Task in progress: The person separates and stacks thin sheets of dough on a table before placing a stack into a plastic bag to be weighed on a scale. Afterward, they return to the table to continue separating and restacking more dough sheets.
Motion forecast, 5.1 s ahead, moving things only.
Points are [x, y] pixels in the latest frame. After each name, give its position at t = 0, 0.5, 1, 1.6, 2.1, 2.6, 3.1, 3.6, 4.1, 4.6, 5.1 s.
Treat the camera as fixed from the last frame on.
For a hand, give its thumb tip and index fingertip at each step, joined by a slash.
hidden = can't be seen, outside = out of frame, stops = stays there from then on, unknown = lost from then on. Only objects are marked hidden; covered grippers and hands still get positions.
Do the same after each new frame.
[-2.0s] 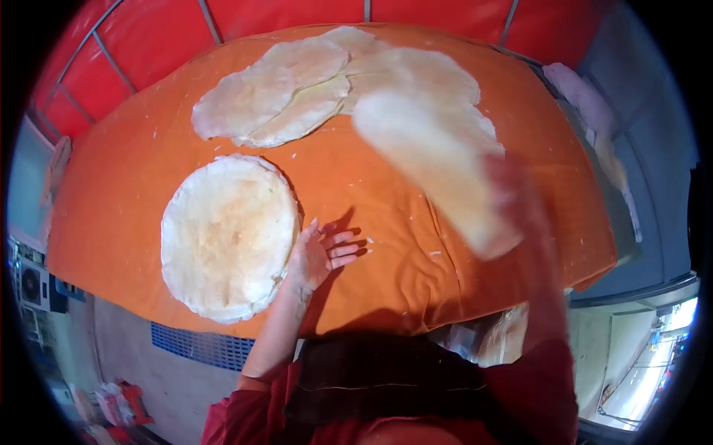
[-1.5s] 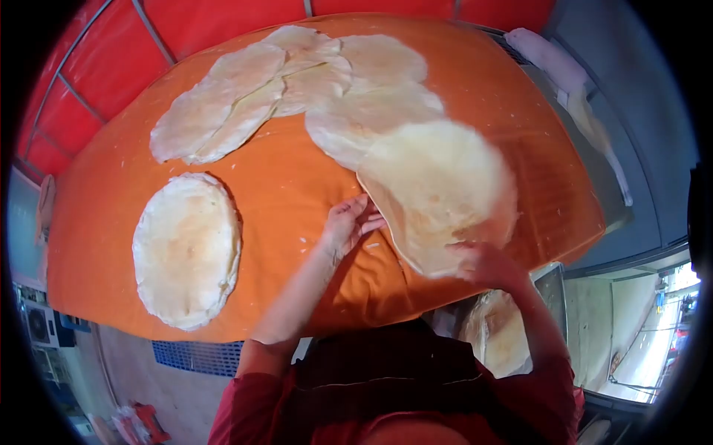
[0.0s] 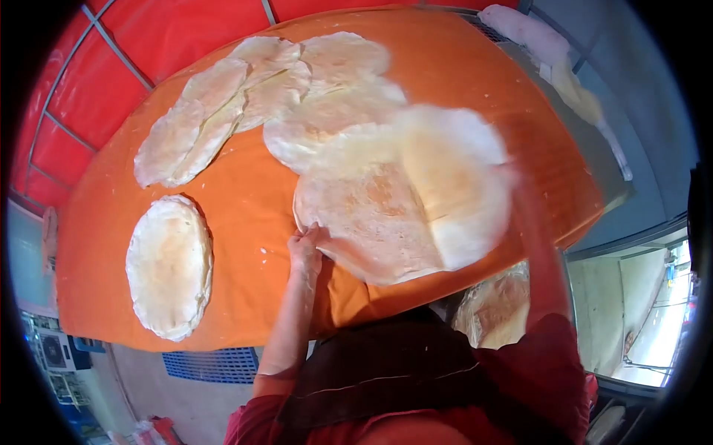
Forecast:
thin round dough sheets: [365, 217] [383, 214] [306, 183] [306, 183] hidden hidden hidden hidden hidden hidden hidden
single thin dough sheet: [451, 189] [545, 111] [372, 256] stops
layered pale dough sheets: [329, 120] [329, 120] [333, 114] [293, 47] [354, 163] [354, 173] [354, 160] [298, 178] [112, 221] [173, 274] [174, 270]
left hand: [315, 222]/[318, 225] [311, 233]/[317, 226] [350, 259]/[331, 225] [338, 260]/[330, 228] [312, 192]/[311, 185] [314, 205]/[316, 205] [283, 204]/[299, 199] [240, 171]/[242, 168] [102, 291]/[112, 288] [142, 310]/[141, 317] [138, 298]/[130, 299]
right hand: [489, 171]/[485, 168] [511, 139]/[507, 132] [408, 128]/[412, 126] [338, 3]/[338, 0] [390, 190]/[391, 164] [401, 102]/[404, 105] [356, 201]/[351, 195] [350, 238]/[329, 213] [101, 171]/[109, 160] [189, 221]/[195, 206] [186, 208]/[196, 199]

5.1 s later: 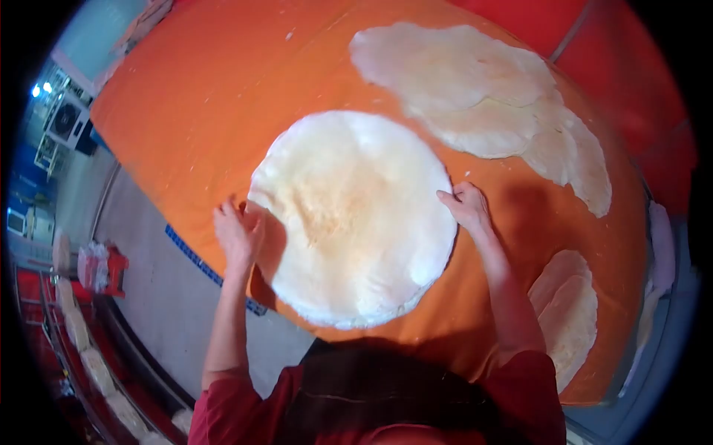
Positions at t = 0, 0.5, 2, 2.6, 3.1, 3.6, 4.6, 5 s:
bunch of thin dough sheets: [429, 78] [415, 78] [545, 313] [546, 326] [545, 322] [544, 325] [538, 332] [541, 323]
right hand: [447, 185]/[461, 185] [456, 99]/[453, 95] [504, 354]/[520, 317] [615, 331]/[618, 312] [525, 349]/[535, 332] [519, 346]/[537, 323] [584, 338]/[581, 326] [520, 343]/[526, 327]

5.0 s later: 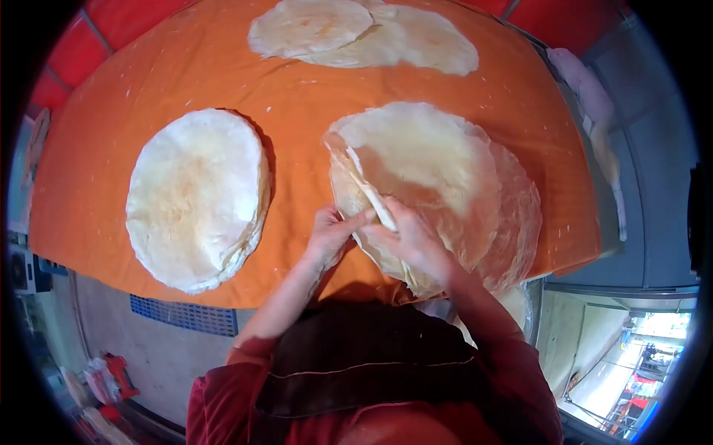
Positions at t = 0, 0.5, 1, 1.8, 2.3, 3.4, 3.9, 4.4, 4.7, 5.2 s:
bunch of thin dough sheets: [414, 195] [409, 195] [410, 195] [407, 192] [391, 196] [402, 199] [403, 197] [400, 191] [401, 204] [435, 172]
left hand: [364, 211]/[364, 201] [354, 196]/[363, 201] [337, 201]/[357, 197] [326, 166]/[338, 169] [319, 185]/[324, 190] [318, 192]/[320, 200] [326, 221]/[324, 189] [350, 214]/[352, 201] [339, 216]/[343, 210] [331, 196]/[358, 192]
right hand: [378, 223]/[382, 205] [361, 236]/[377, 210] [378, 220]/[381, 211] [352, 192]/[369, 189] [474, 187]/[468, 184] [655, 84]/[649, 72] [411, 193]/[409, 191] [362, 229]/[374, 195] [514, 122]/[500, 100] [414, 219]/[409, 198]

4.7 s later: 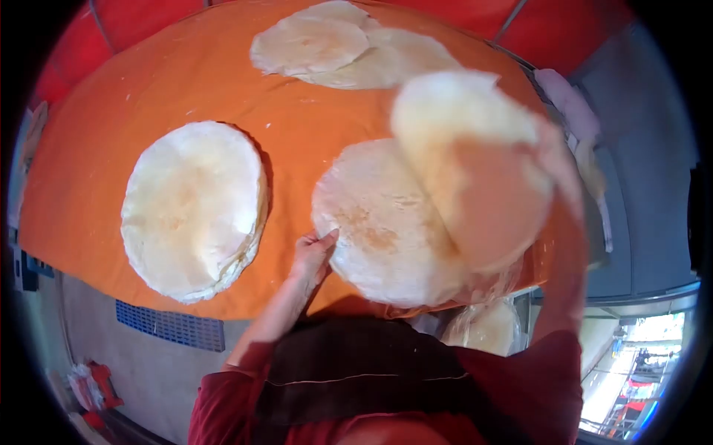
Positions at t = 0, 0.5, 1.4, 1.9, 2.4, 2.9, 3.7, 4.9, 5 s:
thin round dough sheets: hidden hidden [410, 194] [424, 197] [429, 209] [462, 219] [480, 199] [239, 162] [191, 177]
bunch of thin dough sheets: [396, 220] [428, 190] [477, 217] [492, 226] [492, 229] [571, 177] [512, 173] hidden hidden
left hand: [336, 231]/[338, 225] [331, 211]/[355, 209] [406, 251]/[408, 255] [440, 276]/[441, 273] [460, 298]/[472, 274] [420, 254]/[409, 234] [428, 209]/[433, 212] [159, 196]/[150, 182] [128, 235]/[119, 222]
right hand: [501, 143]/[488, 123] [409, 233]/[404, 214] [486, 232]/[473, 220] [500, 251]/[492, 243] [479, 287]/[481, 267] [571, 194]/[564, 176] [507, 216]/[503, 191] [350, 130]/[353, 110] [273, 129]/[277, 113]

